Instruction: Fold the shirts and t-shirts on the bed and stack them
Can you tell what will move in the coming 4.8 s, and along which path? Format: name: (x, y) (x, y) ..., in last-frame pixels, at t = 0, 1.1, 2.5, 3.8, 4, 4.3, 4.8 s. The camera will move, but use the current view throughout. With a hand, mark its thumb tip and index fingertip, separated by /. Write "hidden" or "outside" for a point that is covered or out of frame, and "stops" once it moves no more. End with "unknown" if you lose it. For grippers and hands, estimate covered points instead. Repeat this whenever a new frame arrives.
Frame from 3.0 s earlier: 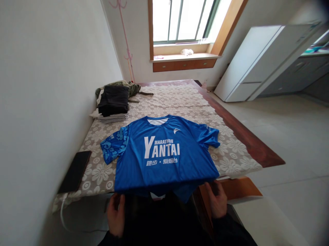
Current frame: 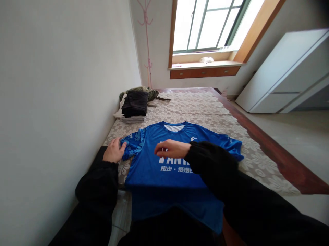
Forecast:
left hand: (125, 143)/(123, 139) (125, 134)/(118, 133) (132, 156)/(133, 155) (133, 158)/(135, 157) (132, 159)/(134, 157) (131, 155)/(133, 156) (134, 153)/(132, 156)
right hand: (157, 155)/(155, 157) (143, 142)/(144, 133) (153, 135)/(149, 133) (143, 157)/(144, 153) (142, 162)/(141, 158) (148, 137)/(145, 137) (143, 142)/(143, 134)

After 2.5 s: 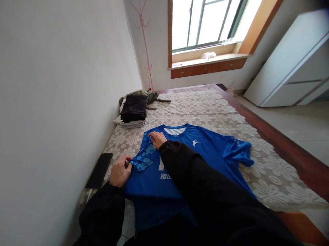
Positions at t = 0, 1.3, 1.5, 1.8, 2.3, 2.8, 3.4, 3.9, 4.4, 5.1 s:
left hand: (130, 164)/(132, 162) (131, 166)/(134, 164) (131, 166)/(132, 165) (130, 163)/(131, 163) (132, 161)/(130, 164) (134, 161)/(133, 162) (138, 157)/(135, 158) (132, 169)/(135, 158) (130, 168)/(134, 166) (142, 163)/(149, 156)
right hand: (152, 140)/(148, 138) (141, 164)/(142, 160) (141, 170)/(140, 166) (147, 143)/(144, 143) (142, 148)/(142, 139) (142, 148)/(143, 137) (150, 140)/(151, 139) (159, 149)/(165, 149) (161, 147)/(163, 147) (158, 148)/(161, 148)

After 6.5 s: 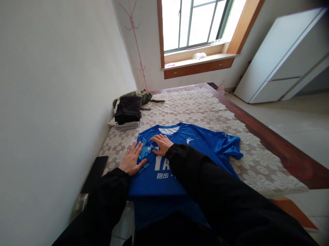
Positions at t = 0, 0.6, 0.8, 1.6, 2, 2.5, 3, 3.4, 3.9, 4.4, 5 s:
left hand: (146, 159)/(143, 143) (137, 173)/(137, 158) (131, 177)/(137, 171) (132, 174)/(136, 170) (135, 173)/(140, 172) (138, 175)/(143, 173) (139, 162)/(139, 150) (137, 148)/(137, 141) (140, 135)/(141, 132) (140, 133)/(139, 131) (133, 163)/(128, 168)
right hand: (154, 151)/(150, 142) (155, 154)/(147, 144) (156, 153)/(147, 145) (160, 152)/(149, 149) (161, 151)/(154, 152) (158, 149)/(156, 152) (159, 152)/(148, 147) (157, 152)/(147, 144) (151, 148)/(149, 142) (153, 150)/(149, 142) (152, 148)/(149, 140)

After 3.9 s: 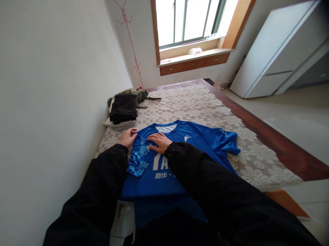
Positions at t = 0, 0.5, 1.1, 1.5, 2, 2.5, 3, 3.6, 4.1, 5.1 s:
left hand: (137, 135)/(137, 131) (137, 133)/(136, 131) (130, 164)/(125, 169) (128, 165)/(123, 170) (150, 141)/(150, 132) (153, 143)/(151, 131) (200, 141)/(197, 140) (211, 142)/(207, 133) (211, 143)/(207, 131) (195, 119)/(196, 121)
right hand: (149, 148)/(146, 141) (150, 150)/(146, 142) (150, 148)/(146, 139) (150, 149)/(145, 139) (149, 150)/(148, 137) (160, 158)/(158, 142) (232, 155)/(236, 150) (246, 147)/(249, 141) (236, 152)/(239, 145) (208, 163)/(199, 147)

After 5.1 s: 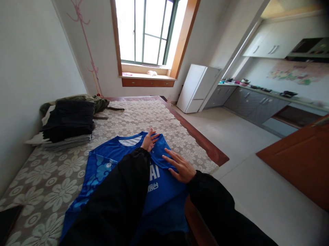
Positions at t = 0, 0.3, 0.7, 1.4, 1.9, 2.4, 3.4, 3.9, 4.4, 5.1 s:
left hand: (158, 131)/(158, 132) (161, 142)/(161, 138) (159, 144)/(165, 140) (156, 142)/(159, 131) (151, 138)/(154, 128) (179, 178)/(184, 170) (113, 164)/(91, 153) (113, 164)/(92, 153) (114, 165)/(94, 154) (114, 165)/(95, 153)
right hand: (171, 170)/(163, 157) (180, 166)/(175, 162) (184, 165)/(181, 161) (184, 162)/(175, 157) (159, 146)/(156, 138) (154, 152)/(156, 138) (154, 151)/(161, 137) (154, 150)/(162, 137) (153, 153)/(159, 138) (153, 152)/(159, 137)

